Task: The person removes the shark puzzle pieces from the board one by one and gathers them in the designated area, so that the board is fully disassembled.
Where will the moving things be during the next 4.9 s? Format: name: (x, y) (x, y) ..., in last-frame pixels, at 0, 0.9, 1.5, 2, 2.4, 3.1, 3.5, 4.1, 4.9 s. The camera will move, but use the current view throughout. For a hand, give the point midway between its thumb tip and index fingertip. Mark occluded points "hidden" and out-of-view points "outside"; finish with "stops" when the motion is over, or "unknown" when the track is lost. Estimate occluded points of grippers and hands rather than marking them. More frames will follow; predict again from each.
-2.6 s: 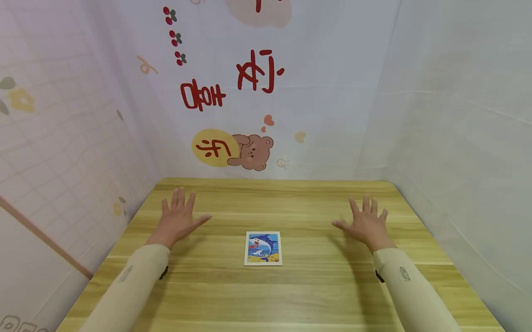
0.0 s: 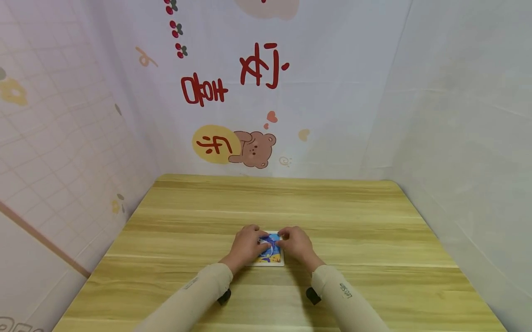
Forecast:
light blue corner puzzle piece: (275, 237) (275, 238) (274, 238) (275, 237) (275, 236) (276, 237) (287, 237) (335, 239) (350, 241)
left hand: (269, 242) (270, 241) (270, 242) (270, 241) (270, 242) (263, 250) stops
right hand: (277, 241) (276, 242) (276, 241) (277, 242) (276, 240) (277, 240) (289, 240) (337, 242) (354, 244)

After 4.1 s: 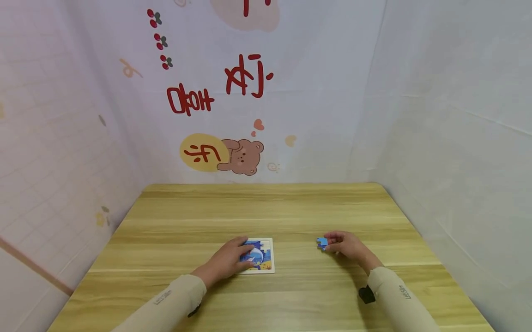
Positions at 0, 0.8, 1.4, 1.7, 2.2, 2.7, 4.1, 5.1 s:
light blue corner puzzle piece: (322, 243) (337, 244) stops
dark blue shark-back puzzle piece: (255, 243) (255, 243) (255, 243) (255, 243) (255, 243) (255, 243) (261, 241) (300, 242)
right hand: (325, 245) (341, 247) (330, 238) (303, 236) (265, 245) (261, 249) (263, 243) (303, 245)

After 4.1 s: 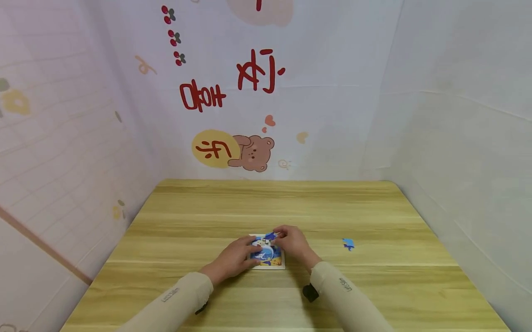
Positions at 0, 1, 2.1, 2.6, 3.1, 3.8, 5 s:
dark blue shark-back puzzle piece: (271, 237) (310, 240) (331, 242) stops
left hand: (260, 258) (260, 259) (260, 259) (260, 259) (256, 258) (249, 259) (249, 259)
right hand: (273, 240) (314, 243) (336, 246) (335, 244) (302, 239) (258, 245) (256, 246)

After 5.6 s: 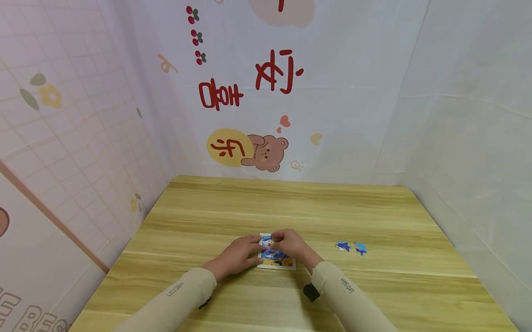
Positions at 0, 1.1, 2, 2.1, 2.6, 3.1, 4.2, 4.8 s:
blue and white corner puzzle piece: (266, 240) (267, 240) (304, 243) (307, 243) (323, 247) (328, 246) stops
left hand: (263, 257) (263, 258) (265, 259) (264, 259) (264, 259) (264, 259) (280, 268) (284, 273)
right hand: (270, 244) (270, 241) (307, 244) (310, 245) (326, 249) (331, 249) (293, 250) (291, 253)

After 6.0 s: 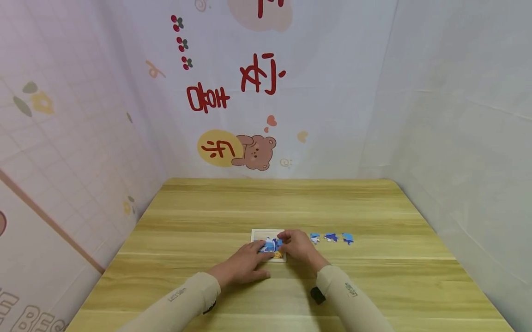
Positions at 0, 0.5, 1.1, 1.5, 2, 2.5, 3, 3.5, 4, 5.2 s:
blue striped edge puzzle piece: (278, 243) (282, 244) (306, 253) (333, 257) (351, 255) (351, 253) (350, 253) hidden hidden (350, 255)
right hand: (278, 246) (284, 245) (308, 256) (336, 259) (355, 257) (353, 255) (353, 255) (344, 252) (311, 247) (269, 247)

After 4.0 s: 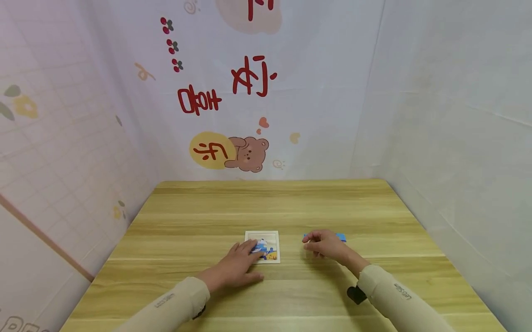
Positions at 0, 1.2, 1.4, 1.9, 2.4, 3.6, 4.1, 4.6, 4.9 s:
blue and white center puzzle piece: (262, 246) (262, 246) (261, 246) (261, 245) (268, 245) (319, 249) (327, 250) stops
right hand: (305, 247) (263, 248) (263, 247) (262, 248) (270, 247) (323, 252) (330, 253) stops

